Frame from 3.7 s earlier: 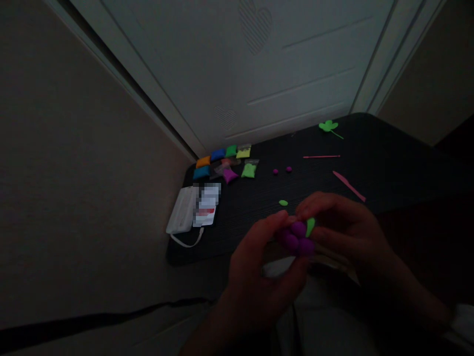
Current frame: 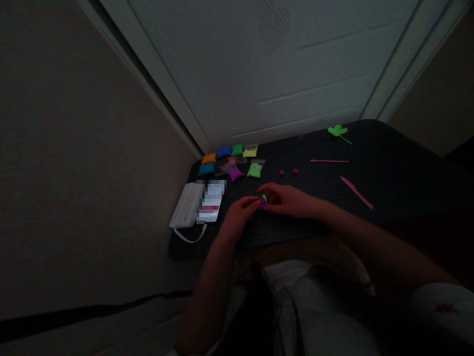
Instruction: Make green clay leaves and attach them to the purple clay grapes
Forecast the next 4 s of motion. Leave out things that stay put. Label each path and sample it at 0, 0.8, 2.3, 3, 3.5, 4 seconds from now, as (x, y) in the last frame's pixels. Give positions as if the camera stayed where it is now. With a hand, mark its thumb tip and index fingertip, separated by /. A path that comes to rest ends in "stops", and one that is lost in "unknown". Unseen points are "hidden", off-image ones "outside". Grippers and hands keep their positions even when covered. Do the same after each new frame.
purple clay grape bunch with green leaf: (263, 203) (262, 198) (269, 213) (248, 203) (249, 202) (262, 206)
left hand: (260, 202)/(262, 199) (258, 203)/(258, 195) (268, 227)/(262, 209) (244, 203)/(250, 201) (244, 203)/(250, 200) (255, 205)/(260, 202)
right hand: (266, 209)/(258, 194) (267, 203)/(262, 191) (278, 219)/(269, 210) (273, 210)/(268, 199) (271, 215)/(268, 206) (273, 216)/(270, 208)

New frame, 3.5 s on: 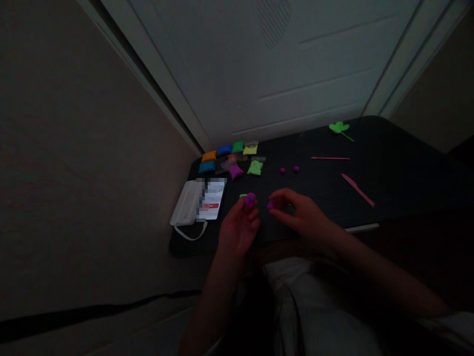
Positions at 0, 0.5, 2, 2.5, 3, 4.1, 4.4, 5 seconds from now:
purple clay grape bunch with green leaf: (249, 200) (263, 203) (272, 210) (268, 205) (268, 203) (261, 200) (263, 200) (266, 202)
small purple clay ball: hidden hidden hidden hidden hidden (267, 219) (269, 214) (274, 204)
left hand: (244, 200)/(250, 198) (255, 203)/(260, 199) (269, 210)/(268, 207) (265, 207)/(263, 205) (266, 206)/(264, 203) (255, 200)/(258, 197) (256, 200)/(259, 197) (261, 203)/(262, 197)
right hand: (272, 213)/(268, 203) (274, 214)/(270, 205) (278, 224)/(273, 208) (278, 216)/(278, 208) (276, 211)/(278, 206) (273, 221)/(270, 215) (269, 221)/(266, 217) (274, 215)/(279, 206)

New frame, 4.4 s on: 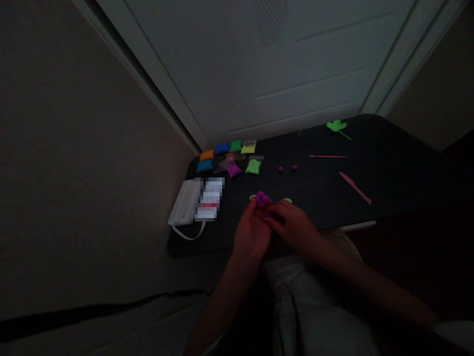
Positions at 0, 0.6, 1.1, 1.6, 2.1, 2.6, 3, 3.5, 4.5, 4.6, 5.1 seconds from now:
purple clay grape bunch with green leaf: (261, 199) (265, 200) (266, 201) (263, 202) (261, 200) (264, 201) (264, 202) (264, 202) (250, 198) (251, 199) (258, 200)
small purple clay ball: (267, 212) (272, 202) hidden hidden hidden hidden hidden hidden hidden hidden (286, 197)
left hand: (255, 199)/(258, 196) (260, 202)/(261, 196) (259, 203)/(263, 196) (258, 202)/(261, 195) (257, 202)/(258, 197) (263, 204)/(261, 199) (262, 204)/(261, 200) (266, 206)/(265, 197) (247, 200)/(248, 198) (249, 200)/(249, 197) (255, 201)/(256, 198)
right hand: (268, 220)/(264, 216) (273, 213)/(278, 205) (272, 215)/(277, 203) (271, 217)/(276, 202) (279, 205)/(276, 204) (272, 206)/(268, 206) (270, 208)/(269, 207) (271, 207)/(266, 203) (267, 208)/(266, 202) (273, 204)/(268, 195) (278, 201)/(280, 195)

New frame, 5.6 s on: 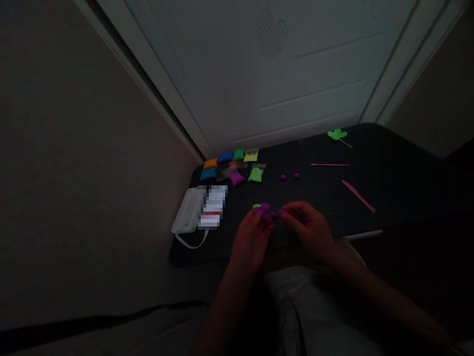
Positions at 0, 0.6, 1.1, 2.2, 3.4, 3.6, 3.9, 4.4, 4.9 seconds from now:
left hand: (260, 213)/(262, 208) (270, 217)/(269, 210) (264, 215)/(267, 210) (264, 215)/(268, 212) (267, 215)/(270, 212) (264, 215)/(268, 212) (263, 213)/(268, 213) (261, 214)/(265, 213) (253, 208)/(254, 204)
right hand: (282, 217)/(282, 210) (280, 224)/(278, 216) (277, 228)/(277, 221) (276, 230)/(274, 223) (276, 228)/(275, 221) (278, 229)/(274, 222) (280, 229)/(272, 224) (277, 230)/(270, 221) (275, 220)/(272, 215)

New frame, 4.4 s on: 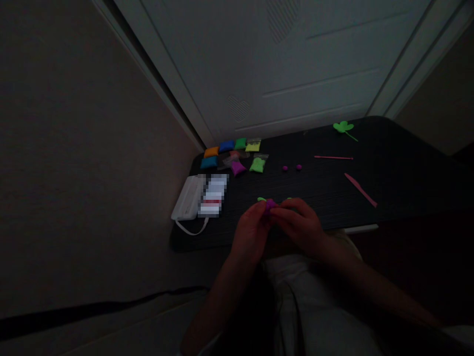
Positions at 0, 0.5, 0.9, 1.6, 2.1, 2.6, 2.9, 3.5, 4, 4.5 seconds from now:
purple clay grape bunch with green leaf: (270, 206) (258, 199) (266, 201) (265, 199) (272, 210) (266, 212) stops
left hand: (262, 203)/(266, 202) (254, 197)/(255, 193) (263, 199)/(265, 193) (268, 206)/(259, 188) (276, 217)/(272, 203) (267, 220)/(265, 206) (268, 218)/(270, 206) stops
right hand: (277, 220)/(270, 211) (275, 210)/(272, 205) (272, 213)/(274, 206) (276, 210)/(275, 205) (282, 217)/(278, 213) (282, 217)/(279, 214) (277, 216)/(275, 213) (277, 216)/(274, 214) (276, 215)/(271, 213) (274, 215)/(270, 213)

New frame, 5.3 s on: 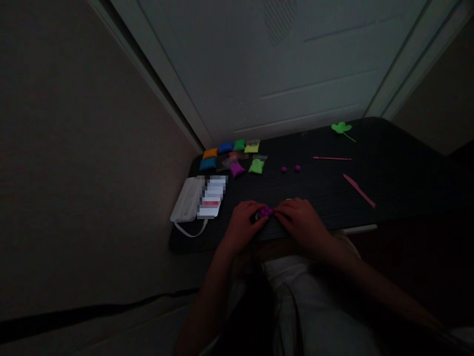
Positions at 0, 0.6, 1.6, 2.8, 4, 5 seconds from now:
purple clay grape bunch with green leaf: (265, 212) (277, 210) (281, 224) (278, 223) (277, 212) (269, 201)
left hand: (266, 218)/(267, 207) (277, 220)/(274, 200) (281, 235)/(283, 212) (280, 235)/(280, 212) (273, 227)/(260, 188) (265, 196)/(260, 185)
right hand: (278, 215)/(273, 212) (298, 230)/(289, 200) (296, 231)/(289, 220) (297, 227)/(291, 221) (285, 229)/(285, 211) (289, 205)/(287, 199)

